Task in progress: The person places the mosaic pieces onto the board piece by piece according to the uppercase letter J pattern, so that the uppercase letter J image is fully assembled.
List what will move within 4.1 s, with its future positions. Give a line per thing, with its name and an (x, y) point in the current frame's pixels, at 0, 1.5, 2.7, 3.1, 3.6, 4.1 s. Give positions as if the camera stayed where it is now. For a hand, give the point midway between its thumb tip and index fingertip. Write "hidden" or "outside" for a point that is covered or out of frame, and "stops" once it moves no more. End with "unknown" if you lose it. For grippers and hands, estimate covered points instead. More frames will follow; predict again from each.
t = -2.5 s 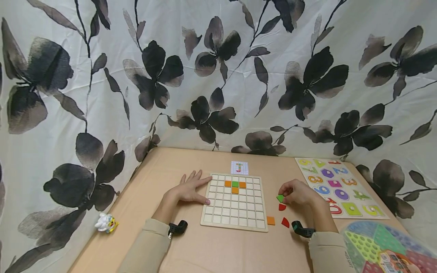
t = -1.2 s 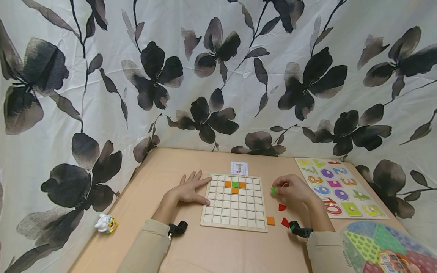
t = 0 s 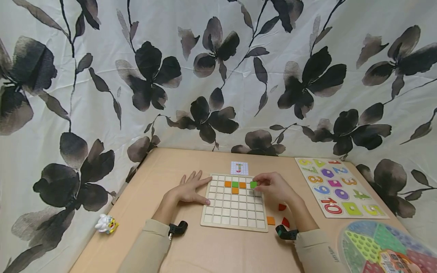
green square tile: (253, 185) (237, 193) (234, 197) stops
right hand: (253, 186) (235, 194) (232, 198) (233, 199) (233, 200) (240, 193)

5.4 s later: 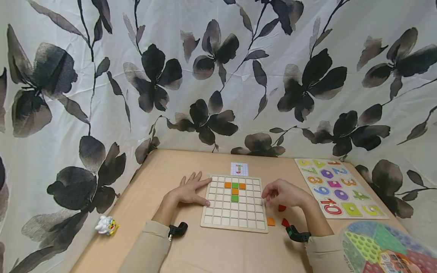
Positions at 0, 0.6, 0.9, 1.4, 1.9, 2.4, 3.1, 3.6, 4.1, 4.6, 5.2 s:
orange square tile: (271, 221) (271, 221) (270, 222) (270, 221) (271, 217) (271, 216) (270, 214) (267, 206) (262, 197) (257, 194) (250, 192)
right hand: (265, 204) (270, 220) (270, 222) (270, 222) (269, 219) (268, 218) (268, 216) (264, 208) (261, 199) (256, 197) (250, 195)

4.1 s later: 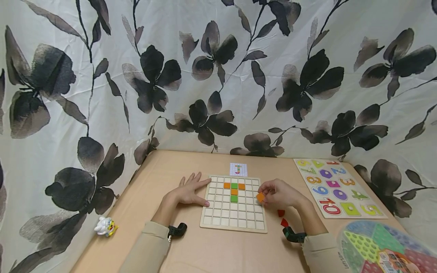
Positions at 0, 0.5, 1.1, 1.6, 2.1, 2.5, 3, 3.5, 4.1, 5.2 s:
orange square tile: (261, 197) (256, 195) (249, 193) (240, 193) (236, 199) (234, 204) stops
right hand: (261, 199) (255, 197) (249, 195) (240, 197) (235, 203) (234, 207) (233, 209) (233, 209) (235, 206) (261, 196)

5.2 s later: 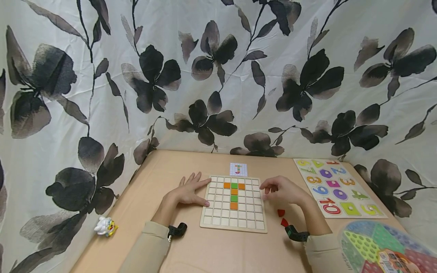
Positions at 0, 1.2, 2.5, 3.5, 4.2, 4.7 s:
red quarter-circle tile: (281, 213) (280, 213) (279, 211) (271, 199) (257, 195) (245, 198)
right hand: (261, 195) (277, 212) (276, 212) (271, 202) (256, 196) (244, 198)

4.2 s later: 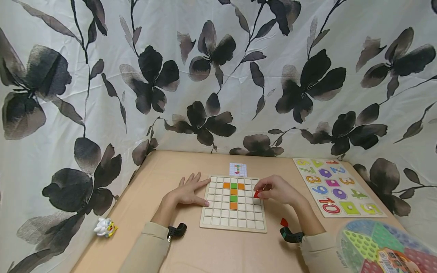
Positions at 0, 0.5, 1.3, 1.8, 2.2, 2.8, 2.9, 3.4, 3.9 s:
red quarter-circle tile: (257, 194) (244, 197) (235, 207) (234, 213) stops
right hand: (256, 195) (244, 198) (233, 208) (232, 212) (232, 215) (230, 214) (230, 215) (230, 215) (235, 206)

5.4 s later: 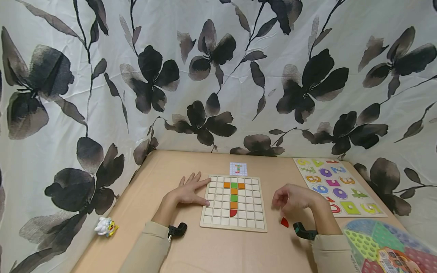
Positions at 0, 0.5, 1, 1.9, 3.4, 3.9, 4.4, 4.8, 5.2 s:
red quarter-circle tile: (285, 222) (284, 222) (284, 220) (281, 216) (267, 199) (256, 189) (249, 190) (245, 195) (237, 196)
right hand: (276, 212) (281, 222) (283, 224) (281, 219) (266, 201) (256, 190) (246, 192) (241, 195) (236, 198)

